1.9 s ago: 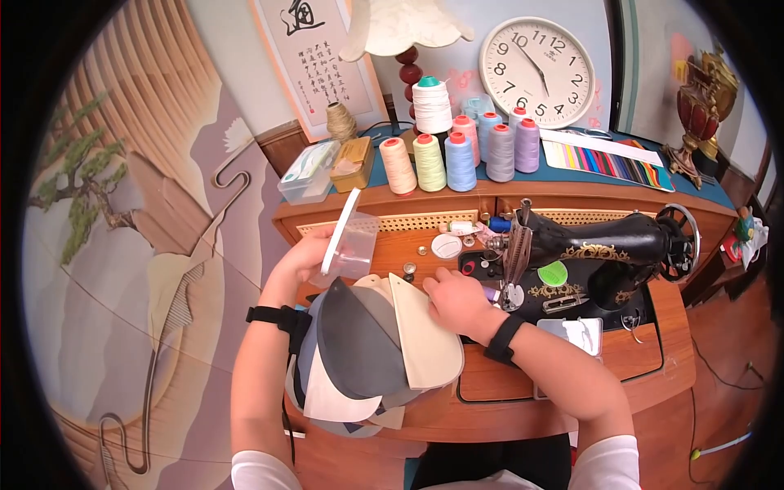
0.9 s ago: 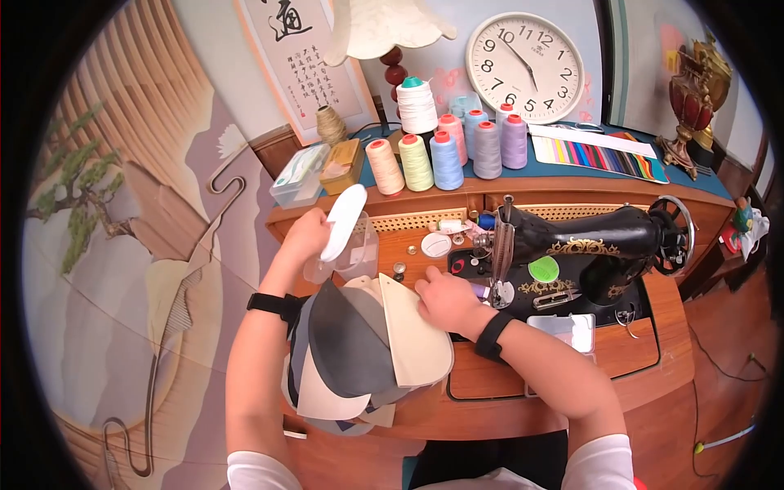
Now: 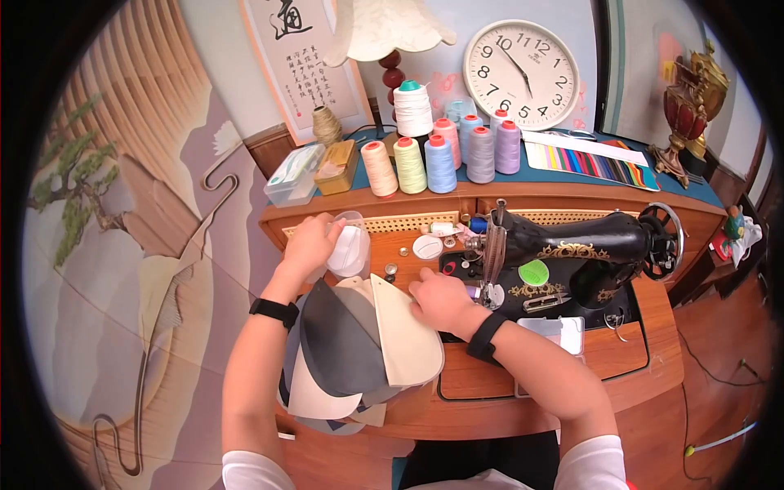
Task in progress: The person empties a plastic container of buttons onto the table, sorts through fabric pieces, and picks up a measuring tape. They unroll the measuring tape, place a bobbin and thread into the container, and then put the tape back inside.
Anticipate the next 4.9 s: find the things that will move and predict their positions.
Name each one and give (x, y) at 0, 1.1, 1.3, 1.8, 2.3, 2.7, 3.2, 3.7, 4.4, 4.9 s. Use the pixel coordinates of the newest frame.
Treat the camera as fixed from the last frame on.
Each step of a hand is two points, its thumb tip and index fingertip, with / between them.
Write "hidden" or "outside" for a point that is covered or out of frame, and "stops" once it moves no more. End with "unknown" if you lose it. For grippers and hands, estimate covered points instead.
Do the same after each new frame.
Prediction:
gold button: (403, 251) hidden hidden hidden hidden (564, 358) (565, 366) (567, 366) (566, 367) hidden
left hand: (341, 224)/(332, 224) (386, 267)/(387, 268) (387, 266)/(387, 267) (392, 255)/(389, 247) (528, 363)/(525, 355) (542, 367)/(544, 359) (544, 373)/(549, 368) stops
right hand: (417, 304)/(421, 297) (412, 260)/(408, 256) (414, 260)/(411, 258) (427, 292)/(429, 294) (570, 334)/(571, 331) (570, 359)/(567, 354) (573, 367)/(571, 361) (575, 366)/(572, 362) (573, 368)/(570, 362) (579, 364)/(575, 361)

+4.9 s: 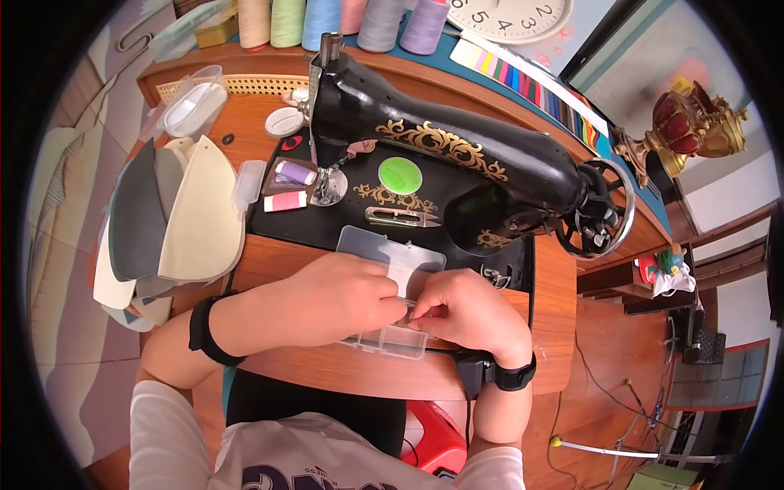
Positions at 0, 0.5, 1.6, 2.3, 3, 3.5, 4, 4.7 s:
left hand: (372, 321)/(375, 311) (390, 324)/(393, 318) (372, 322)/(372, 318) (389, 292)/(392, 286) (364, 246)/(366, 244) (384, 211)/(384, 172) (384, 245)/(391, 206) (395, 250)/(404, 200)
right hand: (424, 323)/(420, 316) (428, 322)/(433, 315) (428, 313)/(426, 304) (428, 306)/(425, 299) (379, 244)/(382, 236) (236, 181)/(240, 172) (285, 119)/(295, 112) (209, 128)/(216, 123)

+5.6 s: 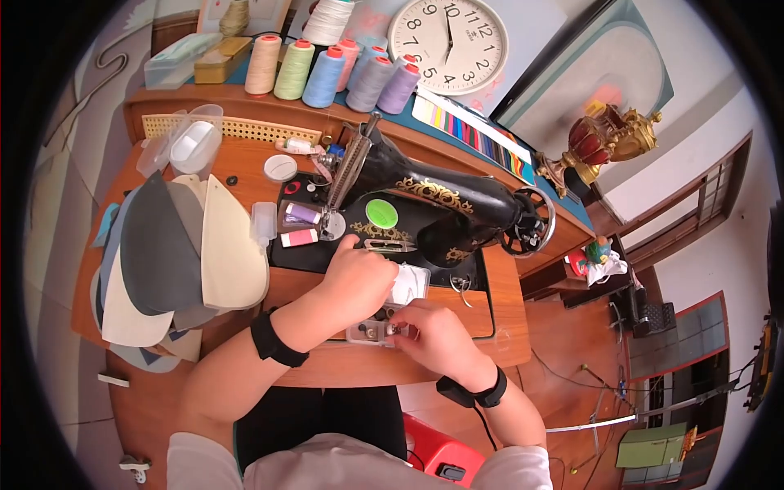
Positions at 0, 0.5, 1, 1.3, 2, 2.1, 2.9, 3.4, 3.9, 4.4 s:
flat black button: (232, 180) (232, 180) (232, 180) (232, 180) (232, 180) (232, 180) (247, 177) (406, 254) (411, 256) (417, 260)
small shiny metal button: (391, 328) (388, 336) hidden hidden hidden hidden hidden (371, 328) stops
left hand: (387, 282)/(377, 286) (387, 303)/(384, 303) (390, 305)/(384, 309) (382, 297)/(379, 298) (397, 257)/(400, 237) (398, 266)/(401, 241) (401, 268)/(404, 248) (338, 261)/(334, 258) (289, 187)/(291, 180) (292, 185)/(292, 183)
right hand: (398, 339)/(396, 324) (390, 347)/(387, 327) (391, 340)/(390, 329) (395, 325)/(398, 316) (248, 188)/(251, 180) (240, 188)/(243, 181) (257, 177)/(254, 176) (415, 257)/(413, 251) (416, 262)/(411, 255) (420, 261)/(418, 256)

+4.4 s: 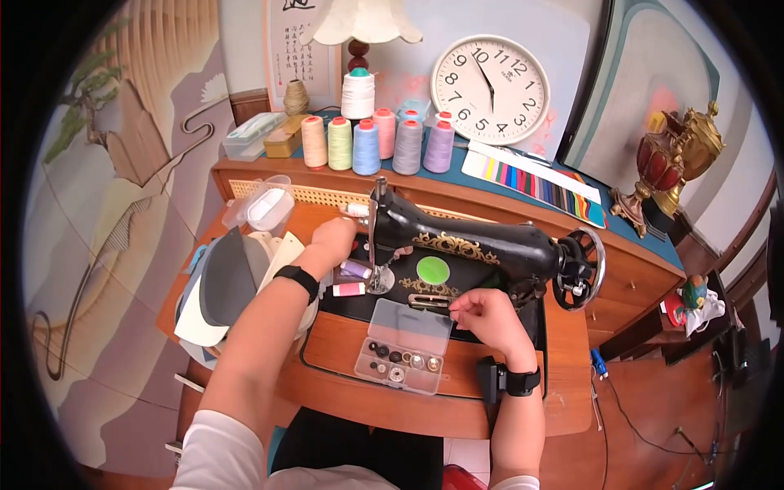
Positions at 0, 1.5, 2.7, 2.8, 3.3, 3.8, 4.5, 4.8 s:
flat black button: (452, 314) (375, 369) hidden hidden hidden hidden hidden hidden
left hand: (349, 243)/(350, 242) (362, 367)/(364, 366) (351, 255)/(353, 252) (353, 248)/(355, 248) (374, 251)/(378, 248) (375, 254)/(381, 246) (373, 262)/(379, 258) (369, 256)/(374, 257)
right hand: (455, 315)/(453, 310) (385, 369)/(383, 367) (436, 309)/(434, 310) (438, 309)/(435, 308) (404, 278)/(404, 266) (395, 270)/(402, 273) (406, 269)/(413, 276) (406, 271)/(413, 279)

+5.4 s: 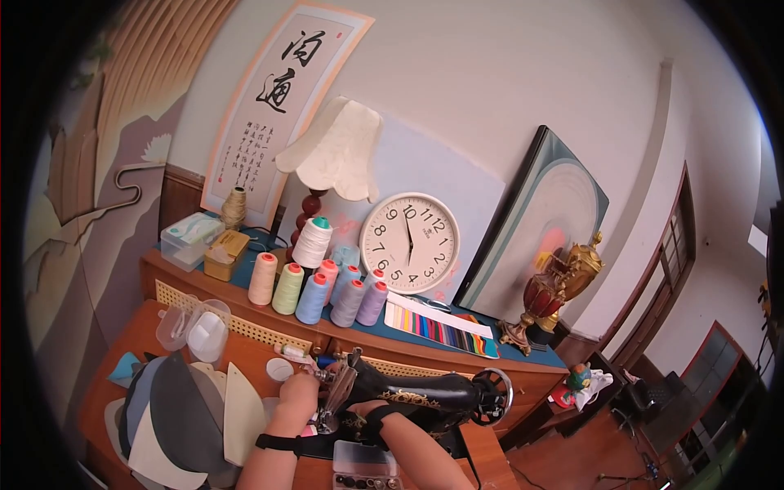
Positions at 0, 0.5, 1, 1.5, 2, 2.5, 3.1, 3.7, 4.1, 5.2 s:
left hand: (308, 392)/(311, 391) (309, 393)/(311, 392) (310, 393)/(311, 391) (308, 389)/(313, 388) (306, 392)/(307, 388) (314, 434)/(314, 435) (356, 483)/(363, 484) (346, 471)/(350, 472) (349, 476)/(352, 474) (355, 473)/(353, 473)
right hand: (338, 409)/(341, 414) (339, 414)/(342, 416) (342, 421)/(344, 422) (343, 408)/(342, 406) (353, 409)/(345, 407) (390, 443)/(385, 440) (388, 475)/(384, 470) stops

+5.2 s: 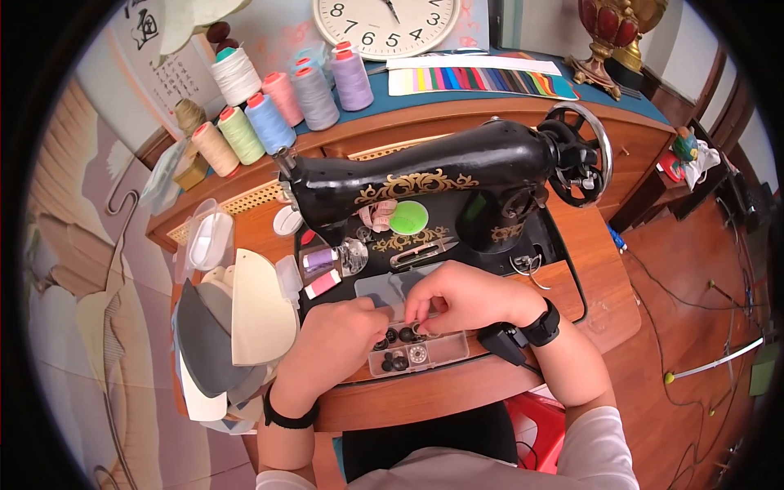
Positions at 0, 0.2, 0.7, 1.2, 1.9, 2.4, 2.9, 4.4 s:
pink measuring tape: (377, 216) (377, 216) (377, 216) (377, 216) (317, 205) stops
left hand: (378, 333)/(377, 332) (378, 330)/(376, 327) (291, 268)/(294, 269) (304, 246)/(309, 244) (325, 232)/(324, 226) (320, 236)/(324, 231) stops
right hand: (430, 329)/(417, 322) (425, 323)/(417, 316) (402, 259)/(394, 249) (359, 242)/(374, 230) (356, 234)/(344, 213) (354, 228)/(351, 210) (355, 231)/(354, 212) (362, 227)/(370, 227)

